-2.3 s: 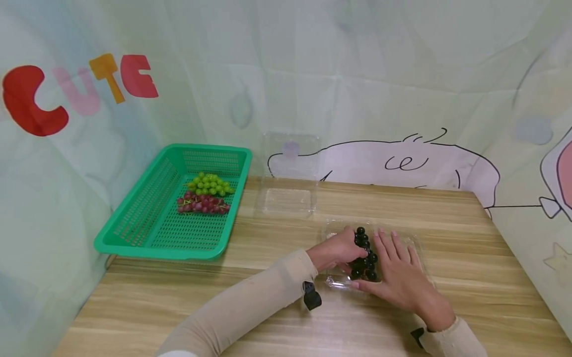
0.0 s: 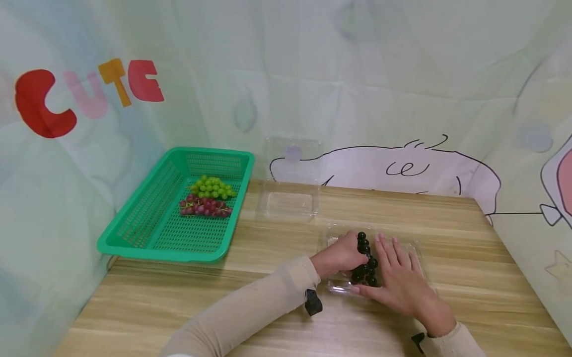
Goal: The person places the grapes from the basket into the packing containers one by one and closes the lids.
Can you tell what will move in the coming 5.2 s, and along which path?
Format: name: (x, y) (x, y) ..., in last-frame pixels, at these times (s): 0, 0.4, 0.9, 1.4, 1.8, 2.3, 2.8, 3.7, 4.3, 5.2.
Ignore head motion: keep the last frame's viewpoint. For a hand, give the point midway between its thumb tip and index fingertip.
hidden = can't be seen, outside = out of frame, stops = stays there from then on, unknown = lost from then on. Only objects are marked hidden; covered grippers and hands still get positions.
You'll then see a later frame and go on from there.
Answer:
left hand: (350, 250) (350, 249) (350, 252) (351, 253) (352, 252) (347, 240) (346, 240) (326, 228) (310, 215) (281, 202)

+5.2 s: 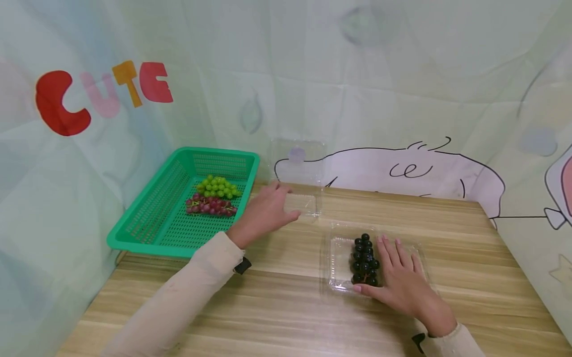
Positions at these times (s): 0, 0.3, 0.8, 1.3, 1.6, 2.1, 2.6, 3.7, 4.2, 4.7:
left hand: (285, 202) (276, 201) (259, 196) (245, 191) (238, 187) (230, 185) (222, 184) (211, 184) (209, 190) (202, 203)

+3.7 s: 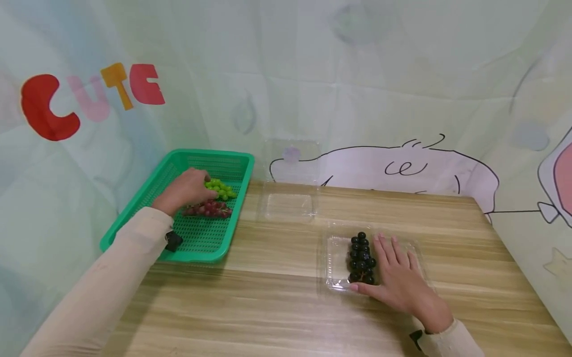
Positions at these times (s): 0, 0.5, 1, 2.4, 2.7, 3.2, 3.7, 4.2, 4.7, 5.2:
left hand: (206, 186) (203, 192) (197, 205) (195, 209) (194, 210) (196, 207) (196, 209) (196, 209) stops

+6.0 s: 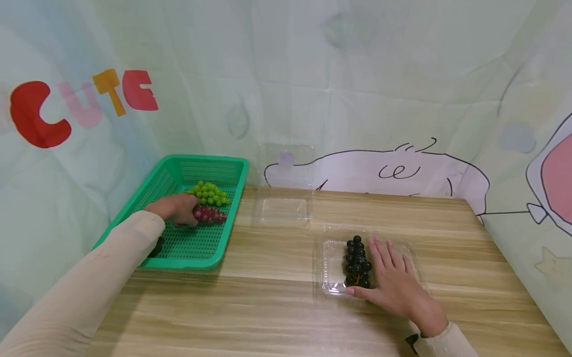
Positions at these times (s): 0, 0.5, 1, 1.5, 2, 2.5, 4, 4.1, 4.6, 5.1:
bunch of red grapes: (203, 214) (203, 213) (202, 212) (202, 211) (202, 210) (201, 209) (198, 197) (198, 196) (195, 192) (197, 187)
left hand: (188, 219) (186, 218) (187, 216) (190, 211) (191, 209) (189, 206) (182, 204) (182, 204) (180, 203) (187, 193)

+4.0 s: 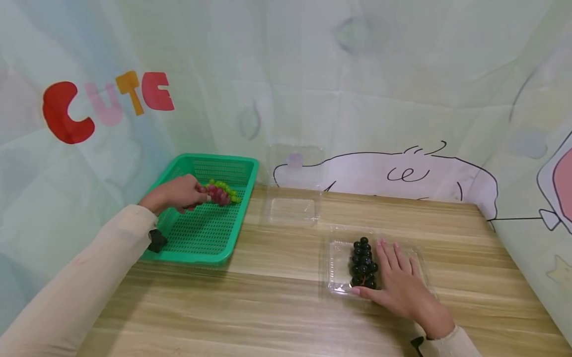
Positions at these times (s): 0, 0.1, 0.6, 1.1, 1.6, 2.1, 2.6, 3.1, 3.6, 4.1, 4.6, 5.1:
bunch of red grapes: (210, 194) (210, 194) (207, 190) (209, 185) (213, 180) (221, 177) (234, 177) (250, 180) (264, 183) (279, 185) (292, 191) (299, 200)
left hand: (194, 201) (194, 201) (193, 199) (199, 190) (203, 183) (212, 181) (224, 182) (239, 181) (253, 185) (270, 190) (282, 198) (288, 205)

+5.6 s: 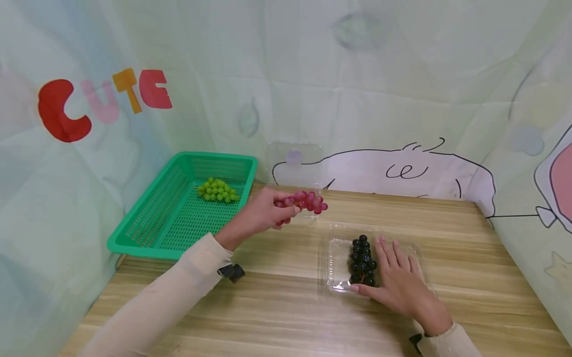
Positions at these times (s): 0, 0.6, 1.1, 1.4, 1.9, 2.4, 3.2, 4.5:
bunch of red grapes: (301, 202) (307, 210) (314, 217) (318, 222) (324, 225) (329, 227) (337, 230) (346, 230)
left hand: (289, 211) (296, 217) (301, 227) (306, 230) (311, 235) (313, 237) (321, 237) (329, 236)

